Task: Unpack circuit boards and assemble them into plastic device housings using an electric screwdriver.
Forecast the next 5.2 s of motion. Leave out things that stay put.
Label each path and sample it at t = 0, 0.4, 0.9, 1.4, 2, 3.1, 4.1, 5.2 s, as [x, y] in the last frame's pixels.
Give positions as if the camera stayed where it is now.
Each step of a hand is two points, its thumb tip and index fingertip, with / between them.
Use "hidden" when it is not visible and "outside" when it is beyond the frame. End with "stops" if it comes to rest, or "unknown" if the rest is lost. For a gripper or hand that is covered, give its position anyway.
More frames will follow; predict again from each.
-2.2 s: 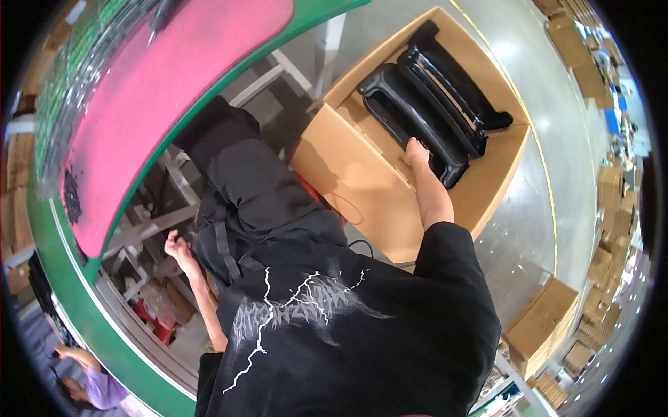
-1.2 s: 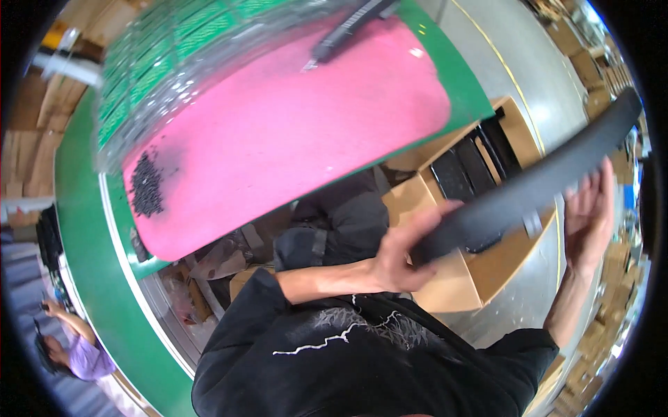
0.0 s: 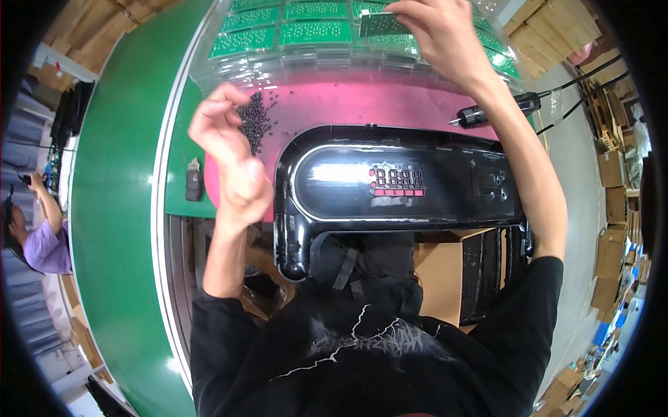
green circuit board: [384, 24] [424, 125] [401, 216] [395, 182] [392, 176] [405, 176] stops
black electric screwdriver: [499, 109] [499, 109] [499, 109] [499, 109] [499, 109] [499, 109] [504, 137] [514, 176]
pinch of small black screws: hidden hidden hidden hidden hidden hidden [407, 148] [425, 157]
left hand: [267, 161]/[229, 98] [391, 187]/[399, 109] [362, 231]/[396, 177] [356, 203]/[377, 155] [356, 198]/[372, 153] [274, 116]/[266, 100] [395, 145]/[400, 131] [411, 155]/[424, 145]
right hand: [409, 21]/[398, 14] [441, 154]/[421, 130] [448, 205]/[446, 197] [432, 208]/[436, 164] [430, 195]/[432, 157] [536, 98]/[530, 96] [599, 136]/[556, 91] [600, 258]/[587, 178]

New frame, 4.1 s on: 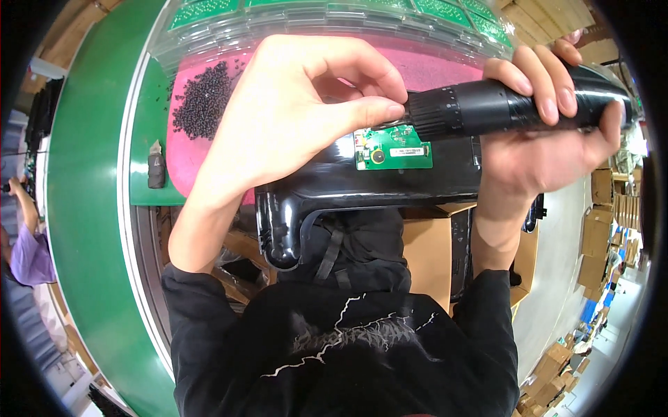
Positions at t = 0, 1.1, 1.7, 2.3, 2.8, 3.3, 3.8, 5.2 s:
black electric screwdriver: [511, 106] [520, 152] [515, 121] [500, 99] [492, 99] [493, 141] [481, 131] [476, 128]
pinch of small black screws: [401, 113] [421, 124] [375, 149] [373, 148] [376, 148] [382, 137] [364, 130] [375, 132]
left hand: [386, 109]/[391, 92] [404, 123]/[420, 110] [364, 147]/[364, 137] [363, 151]/[366, 142] [365, 153]/[361, 145] [372, 138]/[376, 130] [358, 130]/[366, 120] [365, 132]/[366, 124]
right hand: [621, 118]/[578, 61] [618, 251]/[610, 162] [560, 125]/[510, 86] [511, 73]/[477, 68] [525, 87]/[468, 63] [612, 205]/[568, 106] [584, 225]/[534, 99] [594, 204]/[539, 97]

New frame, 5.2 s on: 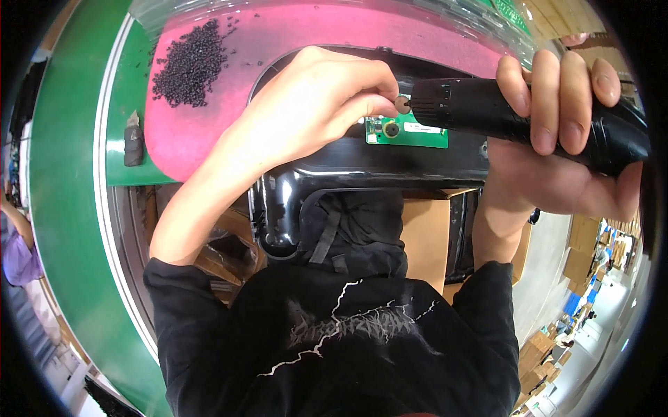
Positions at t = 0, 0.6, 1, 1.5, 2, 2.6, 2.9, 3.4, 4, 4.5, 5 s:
black plastic housing: [397, 148] [397, 148] [397, 148] [397, 148] [397, 148] [397, 148] [397, 148] [397, 148] [397, 148] [397, 148] [427, 179]
green circuit board: [407, 127] [407, 127] [407, 127] [407, 127] [407, 127] [407, 127] [407, 127] [407, 127] [407, 127] [407, 127] [440, 185]
black electric screwdriver: [522, 115] [516, 128] [514, 121] [515, 126] [526, 153] [550, 150] [561, 170] [575, 223] [572, 215] [569, 208] [547, 99]
left hand: [387, 101]/[388, 93] [382, 100]/[379, 92] [384, 76]/[363, 77] [366, 123]/[361, 108] [397, 157]/[409, 98] [496, 219]/[557, 199] [276, 363]/[140, 416] unknown
right hand: [634, 221]/[606, 103] [603, 213]/[540, 103] [588, 201]/[505, 98] [583, 220]/[494, 93] [604, 272]/[602, 160] [608, 199]/[567, 130] [610, 218]/[568, 149] [606, 300]/[589, 234] [606, 278]/[584, 217] [601, 274]/[579, 214] [608, 133]/[596, 120]

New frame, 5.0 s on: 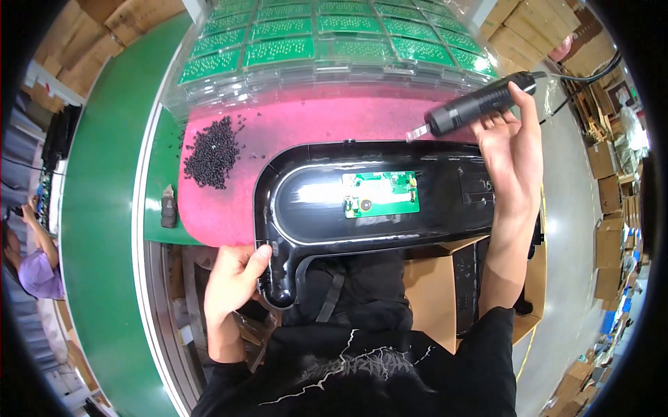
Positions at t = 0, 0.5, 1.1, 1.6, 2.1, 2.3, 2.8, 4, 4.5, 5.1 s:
black plastic housing: [381, 198] [339, 194] [89, 217] hidden hidden hidden [93, 302] stops
black plastic housing: [469, 287] [469, 287] [469, 287] [457, 286] [462, 283] [510, 296] [474, 245] [367, 188] stops
green circuit board: [381, 194] [324, 196] [90, 237] hidden hidden hidden [99, 309] stops
green circuit board: hidden hidden hidden hidden hidden hidden hidden [388, 133] [377, 262] [360, 189]
black electric screwdriver: [480, 103] [467, 98] stops
left hand: [267, 248]/[263, 276] [201, 317]/[232, 266] [102, 298]/[102, 266] [92, 283]/[109, 229] [208, 265]/[206, 244] [408, 320]/[424, 302] [390, 336]/[412, 302] [351, 219]/[323, 130] [331, 277]/[345, 220] [318, 209]/[318, 160]
right hand: [517, 86]/[502, 85] outside/[506, 411] [552, 283]/[558, 281] [428, 289]/[444, 286] [459, 294]/[461, 293] [511, 305]/[508, 304] [560, 270]/[573, 228] [418, 165]/[383, 167] [423, 236]/[426, 231] [399, 199]/[399, 154]

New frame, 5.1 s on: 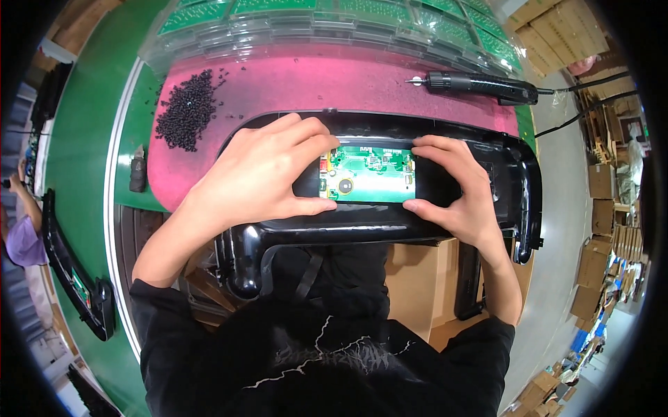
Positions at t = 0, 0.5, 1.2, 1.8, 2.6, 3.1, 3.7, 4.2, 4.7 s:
green circuit board: [367, 174] [363, 179] [377, 157] stops
black electric screwdriver: [481, 87] [481, 87] [481, 87] [472, 80] [469, 85] [506, 129] [488, 116] [471, 74] [463, 70]
pinch of small black screws: hidden hidden hidden hidden [358, 98] [380, 121] [379, 122] [390, 91] [387, 97]
left hand: [322, 199]/[329, 143] [320, 195]/[333, 142] [310, 180]/[310, 130] [206, 103]/[210, 91] [340, 99]/[349, 85] [354, 125]/[365, 115] [358, 127]/[369, 111] [344, 88]/[352, 81] [341, 136]/[345, 131]
right hand: [415, 200]/[424, 151] [413, 196]/[418, 151] [424, 191]/[429, 127] [512, 69]/[518, 71] [545, 66]/[502, 36] [630, 193]/[601, 118] [621, 198]/[587, 102] [588, 97]/[521, 38] [499, 55]/[458, 47]

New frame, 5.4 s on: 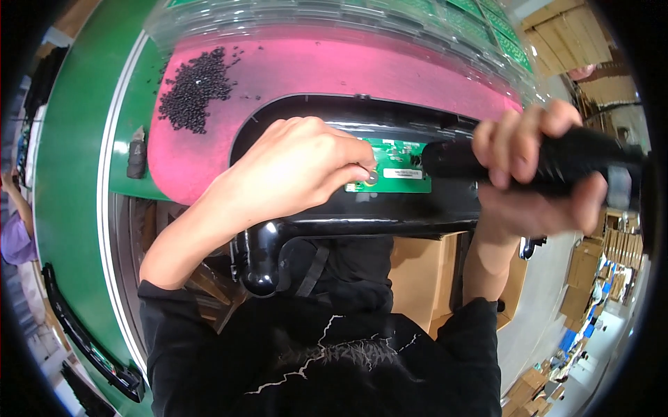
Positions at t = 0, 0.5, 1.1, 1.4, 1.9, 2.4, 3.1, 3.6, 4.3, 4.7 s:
black electric screwdriver: [527, 162] [496, 180] [468, 127] [443, 120] [417, 87] [476, 160] [447, 190] [439, 214] [541, 206] [543, 198]
pinch of small black screws: [416, 160] [365, 163] [335, 146] [318, 143] [340, 147] [358, 151] hidden hidden hidden hidden
left hand: [357, 170]/[357, 164] [347, 167]/[357, 152] [329, 108]/[315, 106] [329, 118]/[315, 109] [326, 130]/[315, 120] [341, 158]/[342, 147] [341, 153]/[335, 144] [334, 165]/[328, 153] [349, 192]/[335, 129] [347, 154]/[342, 134]
right hand: [606, 198]/[552, 121] [618, 298]/[595, 155] [574, 129]/[467, 58] [554, 111]/[437, 54] [496, 68]/[389, 46] [624, 252]/[571, 116] [550, 234]/[461, 122] [503, 299]/[425, 141] [600, 255]/[559, 162] [585, 229]/[534, 161]

